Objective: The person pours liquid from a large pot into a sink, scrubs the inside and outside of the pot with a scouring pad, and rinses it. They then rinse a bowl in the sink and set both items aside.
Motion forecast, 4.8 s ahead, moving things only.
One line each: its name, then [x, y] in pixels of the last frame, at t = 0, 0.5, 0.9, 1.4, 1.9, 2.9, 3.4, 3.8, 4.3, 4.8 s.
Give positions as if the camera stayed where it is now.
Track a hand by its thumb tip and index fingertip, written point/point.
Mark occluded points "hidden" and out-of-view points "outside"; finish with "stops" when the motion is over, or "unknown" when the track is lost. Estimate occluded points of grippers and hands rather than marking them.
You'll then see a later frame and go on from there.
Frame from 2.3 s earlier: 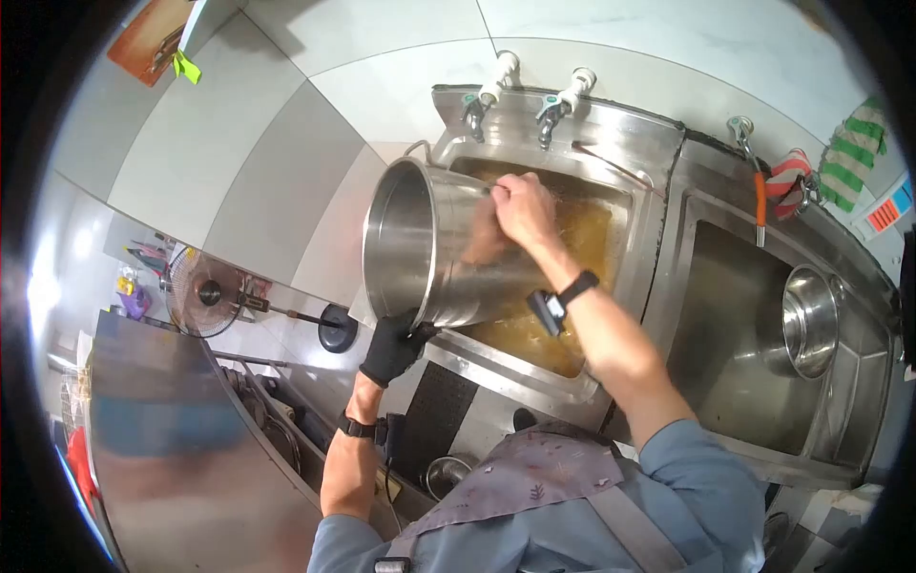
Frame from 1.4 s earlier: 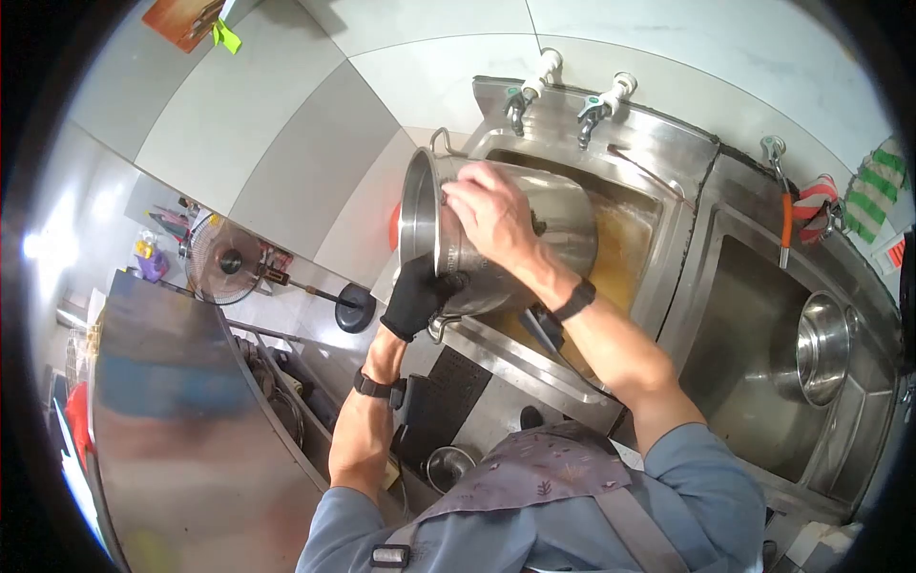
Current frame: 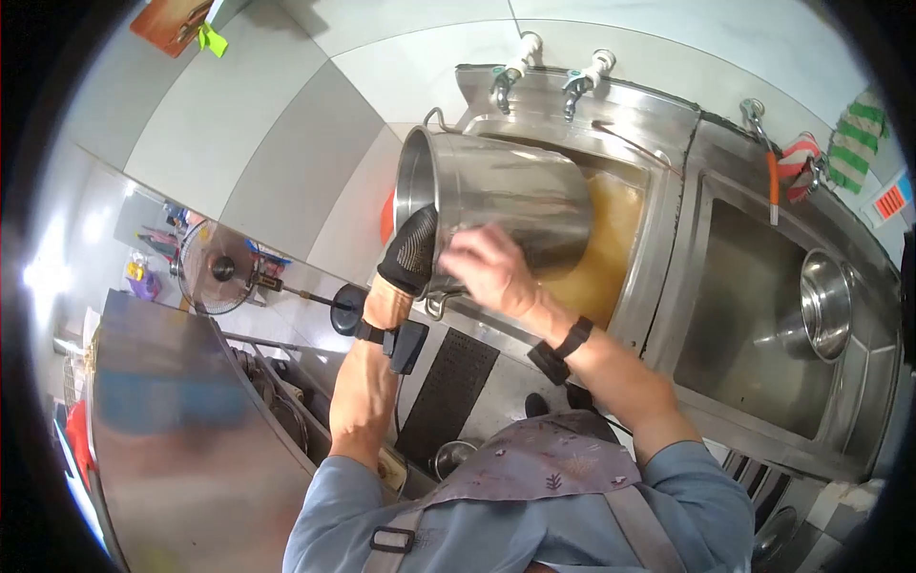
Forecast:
large stainless steel stockpot: [491, 211] [495, 202] [490, 203] [468, 202] [489, 214] [496, 210] [485, 211] [484, 208] [479, 193] [495, 195]
steel wool scouring pad: [461, 251] [529, 174] [590, 233] [517, 176] [489, 183] [586, 199] [556, 173] [558, 172] [543, 172] [582, 177]
left hand: [448, 232]/[448, 204] [448, 235]/[451, 232] [449, 257]/[446, 248] [481, 255]/[474, 245] [469, 266]/[469, 254] [453, 258]/[447, 253] [467, 267]/[462, 264] [463, 287]/[453, 278] [484, 261]/[480, 250] [448, 253]/[445, 250]
right hand: [457, 266]/[451, 261] [527, 177]/[528, 169] [584, 230]/[587, 237] [517, 181]/[526, 168] [498, 193]/[499, 183] [586, 193]/[583, 199] [544, 168]/[547, 165] [555, 172]/[557, 168] [547, 170]/[547, 167] [584, 176]/[582, 177]

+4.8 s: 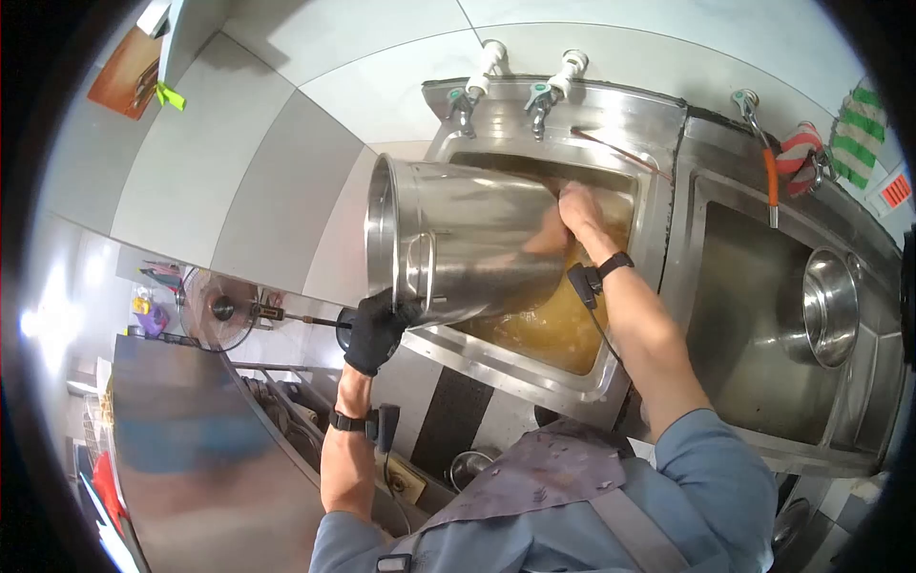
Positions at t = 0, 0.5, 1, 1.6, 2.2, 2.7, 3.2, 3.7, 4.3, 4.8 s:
large stainless steel stockpot: [462, 241] [453, 252] [454, 253] [429, 246] [432, 257] [449, 256] [408, 251] [396, 259] [407, 261] [433, 260]
steel wool scouring pad: [563, 193] [481, 219] [544, 199] [462, 184] [433, 161] [451, 156] [470, 152] [488, 207] [592, 253] [647, 232]
left hand: [419, 310]/[417, 305] [435, 317]/[433, 308] [439, 318]/[436, 310] [435, 323]/[435, 309] [425, 338]/[422, 332] [413, 329]/[409, 318] [438, 302]/[431, 294] [470, 279]/[468, 273] [457, 316]/[461, 302] [444, 318]/[444, 309]
right hand: [564, 193]/[563, 193] [480, 223]/[480, 210] [545, 203]/[545, 201] [465, 193]/[466, 177] [428, 168]/[425, 164] [579, 221]/[586, 222] [447, 173]/[464, 160] [435, 272]/[450, 264] [532, 283]/[541, 274] [623, 250]/[632, 239]

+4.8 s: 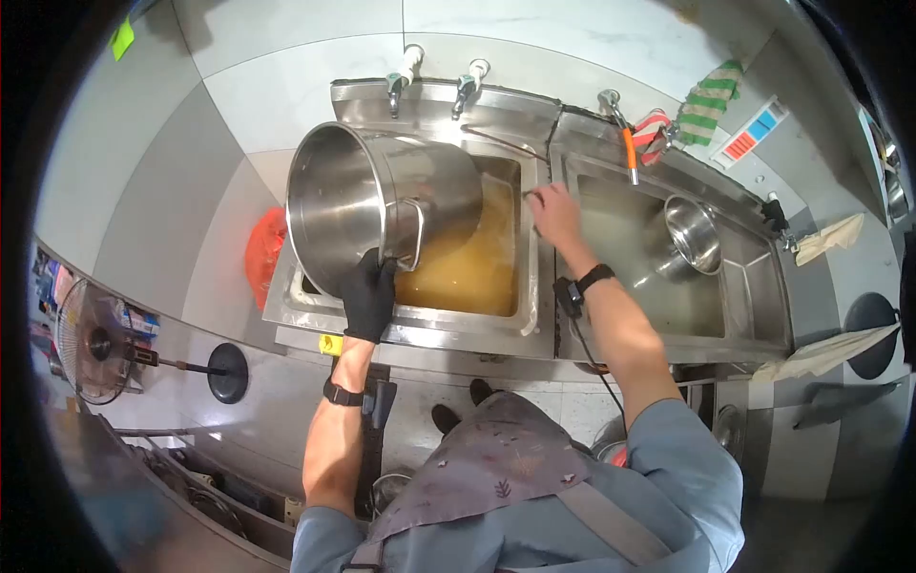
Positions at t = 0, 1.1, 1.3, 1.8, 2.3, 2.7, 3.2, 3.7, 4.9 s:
large stainless steel stockpot: [382, 205] [425, 216] [418, 214] [406, 216] [402, 215] [394, 215] [405, 215] [411, 217] [411, 205]
steel wool scouring pad: [532, 198] [548, 172] stops
left hand: [393, 261]/[390, 255] [371, 290]/[371, 287] [362, 284]/[364, 283] [347, 275]/[345, 276] [338, 275]/[336, 275] [344, 177]/[344, 192] [354, 182]/[349, 192] [358, 244]/[357, 244] [370, 235]/[362, 232]
right hand: [530, 197]/[535, 190] [496, 157]/[512, 148] [479, 155]/[498, 144] [463, 169]/[484, 156] [467, 179]/[490, 167] [463, 217]/[490, 202] [467, 210]/[498, 191] [478, 209]/[492, 218] [473, 192]/[486, 192]

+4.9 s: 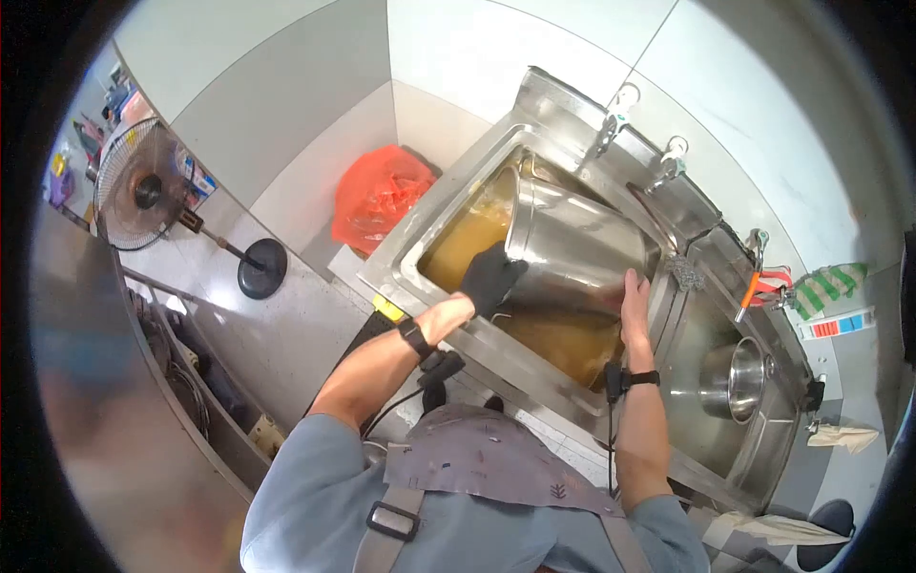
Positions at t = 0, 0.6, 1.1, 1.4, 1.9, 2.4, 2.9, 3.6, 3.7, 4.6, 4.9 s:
large stainless steel stockpot: [572, 251] [548, 245] [561, 242] [563, 247] [558, 259] [570, 238] [593, 256] [654, 306] [660, 311] [677, 362] [651, 358]
left hand: [527, 262]/[514, 250] [493, 212]/[481, 222] [505, 233]/[485, 226] [518, 232]/[504, 227] [487, 236]/[488, 232] [444, 229]/[448, 225] [453, 251]/[464, 247] [520, 303]/[528, 286] [523, 300]/[528, 290] [514, 359]/[521, 334] [442, 333]/[460, 308]
right hand: [630, 271]/[633, 271] [628, 267]/[608, 270] [637, 266]/[616, 270] [619, 279]/[601, 283] [638, 273]/[613, 275] [665, 262]/[640, 259] [699, 271]/[693, 272] [751, 348]/[749, 330] [754, 361]/[752, 341] [807, 389]/[771, 358] [783, 388]/[752, 351]

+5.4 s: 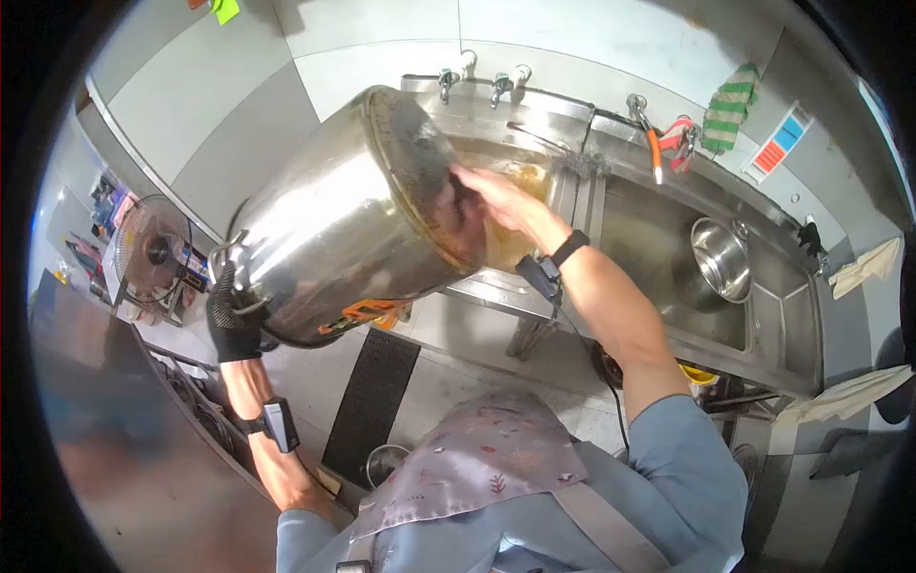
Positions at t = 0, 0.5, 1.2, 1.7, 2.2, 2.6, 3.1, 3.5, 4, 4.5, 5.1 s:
large stainless steel stockpot: [358, 222] [347, 244] [349, 229] [345, 226] [341, 228] [341, 229] [340, 221] [342, 217] [345, 211] [363, 192] [376, 180]
steel wool scouring pad: [584, 165] [584, 165] [479, 170] [459, 179] [429, 168] [416, 95] [424, 97] [430, 99] [450, 152] [473, 210] [469, 119]
left hand: [222, 265]/[237, 260] [232, 283]/[243, 292] [242, 251]/[253, 260] [241, 248]/[246, 249] [247, 239]/[244, 230] [241, 242]/[238, 231] [247, 230]/[244, 222] [250, 221]/[244, 220] [256, 203]/[246, 220] [285, 181]/[271, 186] [316, 164]/[297, 165]
right hand: [452, 167]/[445, 181] [450, 193]/[447, 192] [488, 170]/[482, 166] [447, 171]/[444, 178] [428, 179]/[426, 171] [415, 107]/[413, 102] [470, 224]/[472, 224] [430, 108]/[426, 108] [446, 152]/[446, 154] [483, 213]/[479, 208] [463, 134]/[467, 110]

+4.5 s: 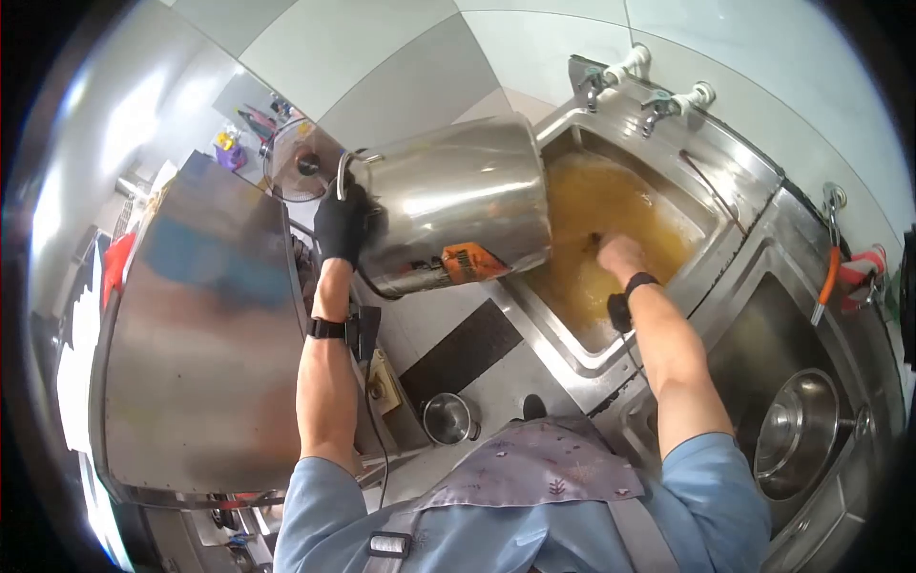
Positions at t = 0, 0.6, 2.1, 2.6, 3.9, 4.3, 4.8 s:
large stainless steel stockpot: [447, 208] [458, 200] [472, 189] [468, 190] [474, 188] [468, 190] [489, 190]
steel wool scouring pad: [597, 244] [550, 174] [485, 213] [507, 193] [439, 263] [521, 208] [478, 195]
left hand: [359, 188]/[352, 186] [387, 180]/[382, 167] [416, 177]/[402, 154] [423, 181]/[403, 154] [425, 181]/[410, 157] [420, 190]/[405, 163] [445, 191]/[428, 163]
right hand: [606, 251]/[609, 242] [557, 179]/[569, 148] [492, 202]/[488, 191] [518, 188]/[517, 184] [448, 266]/[446, 259] [520, 198]/[530, 192] [485, 208]/[490, 204]

